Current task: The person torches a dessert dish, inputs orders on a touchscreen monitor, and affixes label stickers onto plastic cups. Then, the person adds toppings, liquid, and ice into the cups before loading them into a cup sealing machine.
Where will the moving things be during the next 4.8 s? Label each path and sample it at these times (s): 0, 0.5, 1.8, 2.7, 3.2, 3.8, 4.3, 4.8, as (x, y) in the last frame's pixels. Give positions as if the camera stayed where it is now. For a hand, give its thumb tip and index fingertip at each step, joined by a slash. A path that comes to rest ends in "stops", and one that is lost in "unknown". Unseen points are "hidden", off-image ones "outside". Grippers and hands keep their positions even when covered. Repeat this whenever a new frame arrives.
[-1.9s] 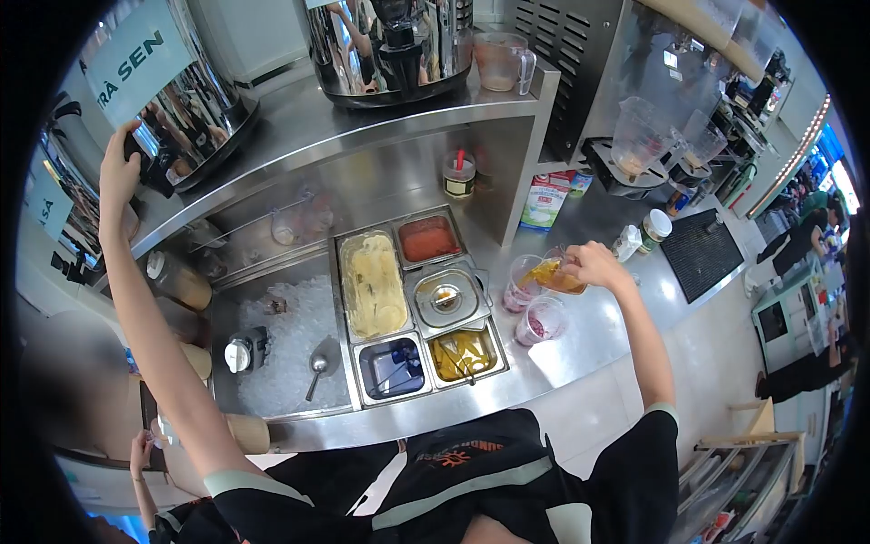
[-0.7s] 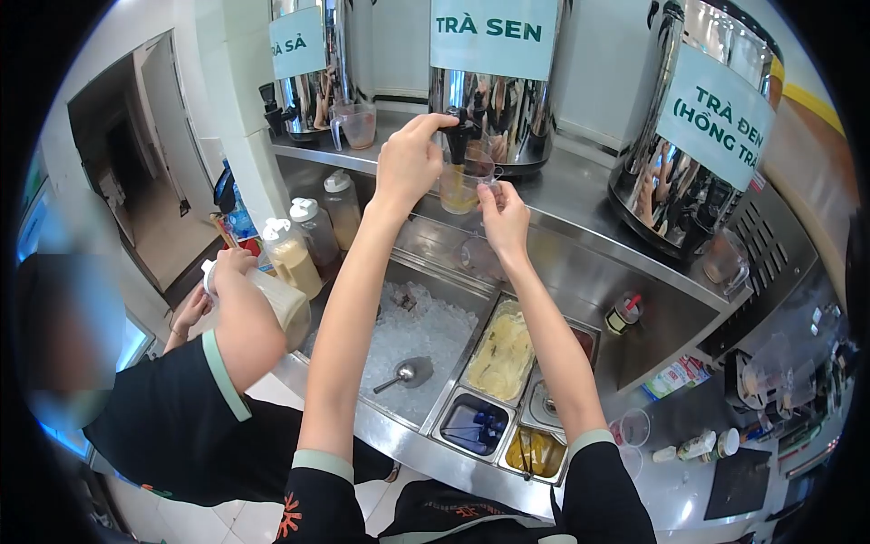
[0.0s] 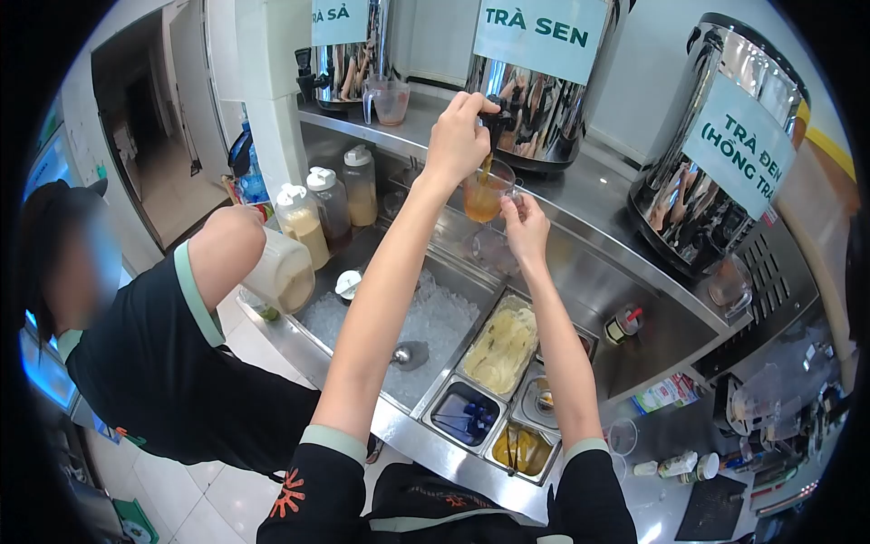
small clear measuring cup: (487, 190) (488, 191) (488, 189) (649, 489) (622, 474) (661, 374) (595, 182) (569, 168)
clear plastic cup with red drink: (617, 466) (617, 466) (617, 466) (617, 466) (608, 478) (571, 489) (427, 434) (373, 392)
left hand: (477, 125)/(491, 109) (480, 126)/(492, 109) (555, 310)/(639, 138) outside (596, 495)/(613, 450) (564, 509)/(570, 456) (435, 460)/(420, 414) (385, 424)/(351, 383)
right hand: (505, 199)/(508, 202) (506, 199)/(510, 201) (515, 202)/(518, 207) (655, 494)/(658, 489) (626, 485)/(631, 479) (681, 386)/(681, 387) (609, 185)/(622, 193) (385, 354)/(399, 354)

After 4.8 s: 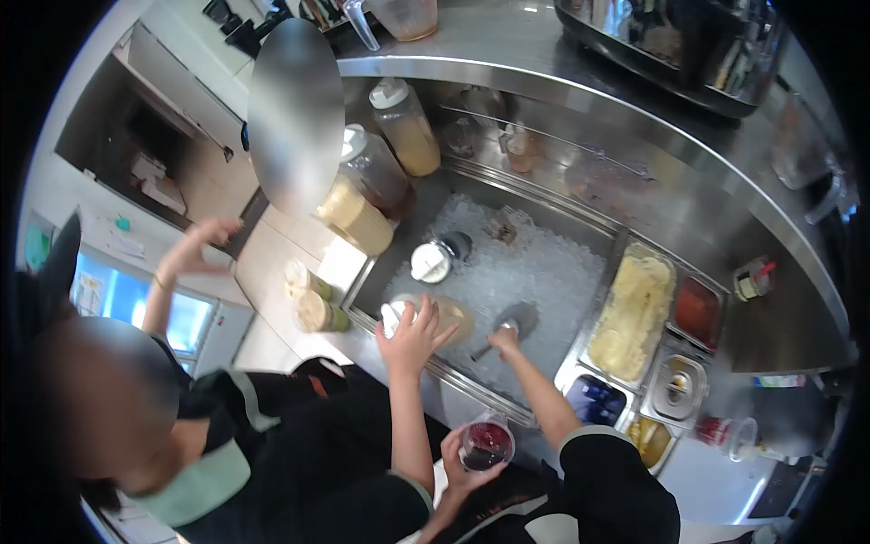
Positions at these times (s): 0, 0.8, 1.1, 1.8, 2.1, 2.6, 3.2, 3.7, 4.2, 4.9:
clear plastic cup with red drink: (487, 442) (454, 421) (458, 430) (464, 379) (491, 327) (411, 335) (258, 344) (290, 393) (483, 342) (603, 428)
metal ice scoop: (513, 325) (532, 284) (534, 315) (514, 276) (521, 272) (532, 281) (510, 303) (552, 273) (571, 304) (731, 425)
left hand: (503, 463)/(458, 435) (474, 445)/(407, 417) (481, 455)/(418, 419) (482, 394)/(443, 354) (509, 339)/(469, 307) (408, 367)/(403, 294) (211, 373)/(244, 368) (252, 395)/(282, 379) (497, 379)/(470, 313) (619, 478)/(611, 414)
right hand: (489, 336)/(504, 330) (543, 272)/(545, 266) (528, 310)/(531, 310) (513, 238)/(528, 242) (526, 229)/(546, 225) (543, 267)/(549, 268) (528, 271)/(535, 270) (585, 227)/(600, 229) (615, 268)/(630, 268) (763, 443)/(757, 449)

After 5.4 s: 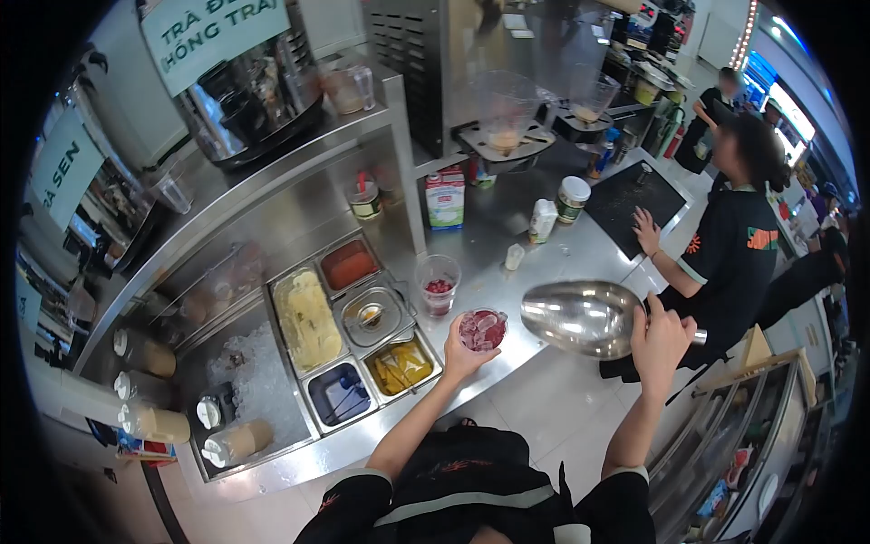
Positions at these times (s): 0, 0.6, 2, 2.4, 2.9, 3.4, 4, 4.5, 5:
clear plastic cup with red drink: (436, 286) (435, 286) (176, 470) (197, 482) (227, 458) (230, 423) (221, 452) (227, 439) (225, 435)
metal ice scoop: (591, 320) (569, 421) (271, 364) (298, 381) (216, 379) (189, 352) (278, 409) (178, 387) (199, 387)
left hand: (496, 350)/(464, 314) (452, 295)/(413, 268) (158, 470)/(155, 466) (181, 485)/(176, 478) (228, 467)/(208, 443) (236, 430)/(211, 410) (208, 430)/(205, 424) (215, 432)/(203, 422) (220, 428)/(201, 412)
right hand: (641, 310)/(653, 295) (609, 407)/(613, 403) (267, 360)/(270, 356) (293, 389)/(297, 386) (209, 359)/(212, 356) (181, 327)/(184, 321) (271, 397)/(274, 390) (171, 358)/(172, 348) (187, 374)/(189, 364)

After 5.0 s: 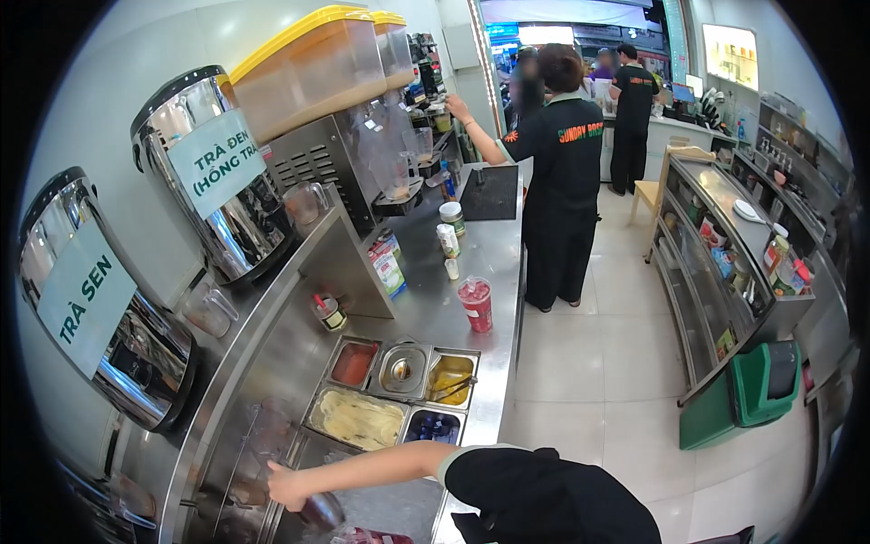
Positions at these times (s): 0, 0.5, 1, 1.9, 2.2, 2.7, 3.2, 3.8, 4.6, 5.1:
clear plastic cup with red drink: (476, 306) (476, 306) (477, 301) (465, 321) (467, 318) (504, 244) (515, 192) (492, 175) (493, 158) (496, 158)
clear plastic cup with red drink: (374, 539) (437, 491) (531, 391) (446, 316) (441, 286) (489, 225) (502, 194) (474, 182) stops
metal ice scoop: (317, 506) (385, 459) (450, 434) hidden hidden hidden hidden hidden hidden hidden
left hand: (366, 525)/(336, 530) (433, 481)/(384, 486) (546, 387)/(494, 396) (425, 313)/(418, 314) (421, 279)/(410, 282) (498, 218)/(462, 230) (515, 192)/(483, 196) (484, 180)/(462, 185) stops
right hand: (295, 504)/(290, 498) (382, 426)/(383, 416) (533, 297)/(525, 287) (495, 305)/(452, 283) (488, 298)/(455, 284) (523, 228)/(493, 218) (521, 183)/(503, 171) (494, 176)/(484, 163) (497, 161)/(476, 161) (501, 158)/(483, 159)

